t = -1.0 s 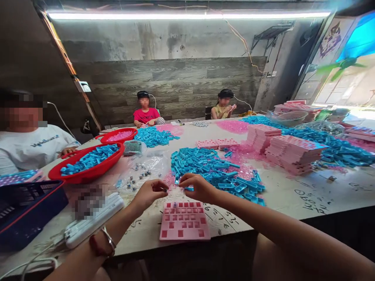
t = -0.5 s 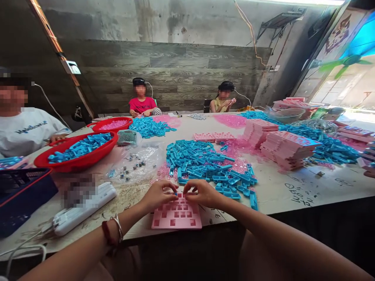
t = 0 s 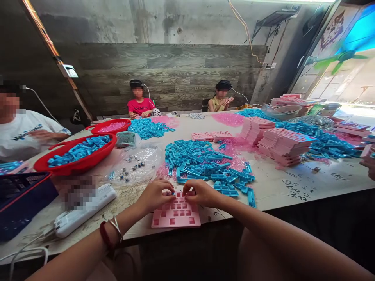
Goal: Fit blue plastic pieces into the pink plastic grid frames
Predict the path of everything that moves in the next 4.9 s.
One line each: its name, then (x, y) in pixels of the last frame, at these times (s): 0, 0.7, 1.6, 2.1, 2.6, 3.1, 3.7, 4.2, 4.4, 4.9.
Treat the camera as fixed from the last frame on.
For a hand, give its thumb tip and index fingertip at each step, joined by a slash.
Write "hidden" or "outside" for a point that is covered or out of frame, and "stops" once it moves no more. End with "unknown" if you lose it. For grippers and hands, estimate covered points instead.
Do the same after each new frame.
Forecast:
left hand: (175, 197)/(176, 195) (174, 195)/(176, 195) (174, 194)/(177, 194) (174, 195)/(177, 194) (173, 200)/(178, 196) (173, 201)/(179, 193) (176, 197)/(180, 188) (176, 197)/(180, 190) (176, 197)/(179, 191) (173, 197)/(176, 190)
right hand: (190, 198)/(185, 197) (190, 198)/(184, 196) (190, 197)/(184, 196) (190, 197)/(185, 196) (180, 196)/(177, 193) (177, 198)/(175, 198) (175, 199)/(175, 201) stops

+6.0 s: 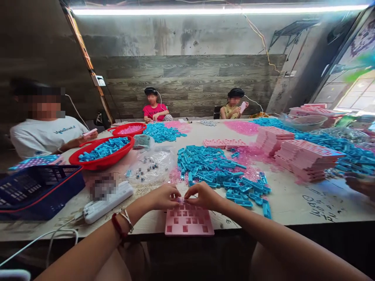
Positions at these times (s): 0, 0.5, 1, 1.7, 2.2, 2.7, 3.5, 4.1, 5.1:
pink plastic grid frame: (189, 219) (189, 219) (189, 219) (187, 214) (190, 212) (193, 211) (184, 208) (182, 206) (182, 202)
small clear key switch: (182, 200) (182, 200) (182, 201) (186, 194) (189, 194) hidden hidden hidden hidden
left hand: (179, 204)/(181, 202) (177, 204)/(181, 204) (178, 202)/(180, 204) (182, 195)/(186, 194) (184, 202)/(188, 192) (186, 206)/(188, 197) (189, 211)/(189, 203) (189, 209)/(185, 202) (186, 207)/(185, 201)
right hand: (188, 201)/(184, 201) (187, 204)/(185, 205) (186, 201)/(186, 201) (190, 200)/(182, 191) (190, 206)/(184, 200) (192, 210)/(200, 209) (192, 212)/(192, 209) (187, 210)/(192, 203) (190, 206)/(192, 203)

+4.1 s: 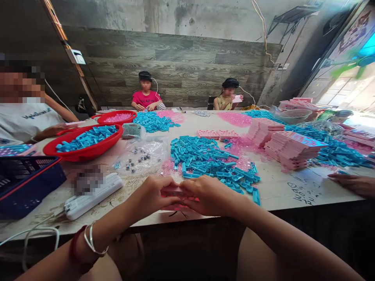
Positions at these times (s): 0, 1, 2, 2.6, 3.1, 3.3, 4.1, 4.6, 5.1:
pink plastic grid frame: (176, 198) (176, 194) (176, 189) stops
left hand: (183, 201)/(179, 194) (180, 199)/(179, 192) (181, 193)/(181, 187) (185, 202)/(181, 191) (184, 200)/(182, 191) (184, 200)/(183, 191) (182, 196)/(182, 191) stops
right hand: (181, 202)/(186, 195) (184, 197)/(186, 194) (179, 193)/(183, 186) (184, 198)/(188, 192) (184, 195)/(186, 190) (185, 196)/(186, 191) (182, 198)/(189, 192) stops

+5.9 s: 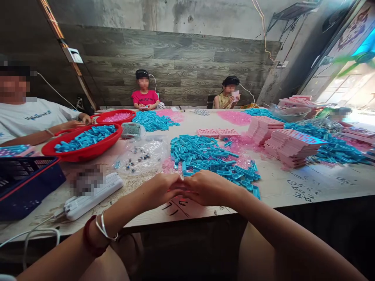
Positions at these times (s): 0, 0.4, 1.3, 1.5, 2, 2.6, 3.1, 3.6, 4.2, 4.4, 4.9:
pink plastic grid frame: (179, 191) (181, 191) (174, 199) stops
small clear key switch: hidden hidden hidden (139, 161) (165, 172) (175, 184) (175, 184) (176, 185) (174, 185) hidden hidden
small clear key switch: hidden hidden hidden hidden (181, 171) (184, 181) (181, 184) (182, 184) (177, 185) hidden hidden
left hand: (182, 192)/(181, 189) (182, 190)/(181, 188) (134, 172)/(139, 168) (137, 168)/(142, 165) (168, 177)/(168, 174) (175, 185)/(177, 184) stops
right hand: (182, 196)/(188, 191) (182, 193)/(189, 190) (180, 175)/(171, 172) (181, 176)/(175, 177) (185, 176)/(179, 174) (187, 182)/(182, 181) (184, 190)/(181, 185) (185, 184)/(181, 182) (179, 186)/(176, 185) (178, 186)/(177, 187) (177, 187)/(178, 189)

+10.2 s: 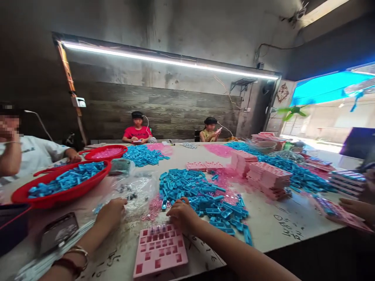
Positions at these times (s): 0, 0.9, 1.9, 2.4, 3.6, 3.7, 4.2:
small clear key switch: hidden (164, 224) (172, 227) (171, 227) (171, 235) stops
left hand: (123, 208)/(128, 206) (163, 227)/(170, 221) (171, 229)/(175, 227) (169, 230)/(173, 228) (170, 240)/(172, 237) stops
right hand: (173, 218)/(167, 218) (185, 234)/(175, 235) (184, 231)/(178, 231) (184, 233)/(178, 233) (180, 236)/(176, 234) (178, 236)/(176, 235) (177, 238)/(174, 238)

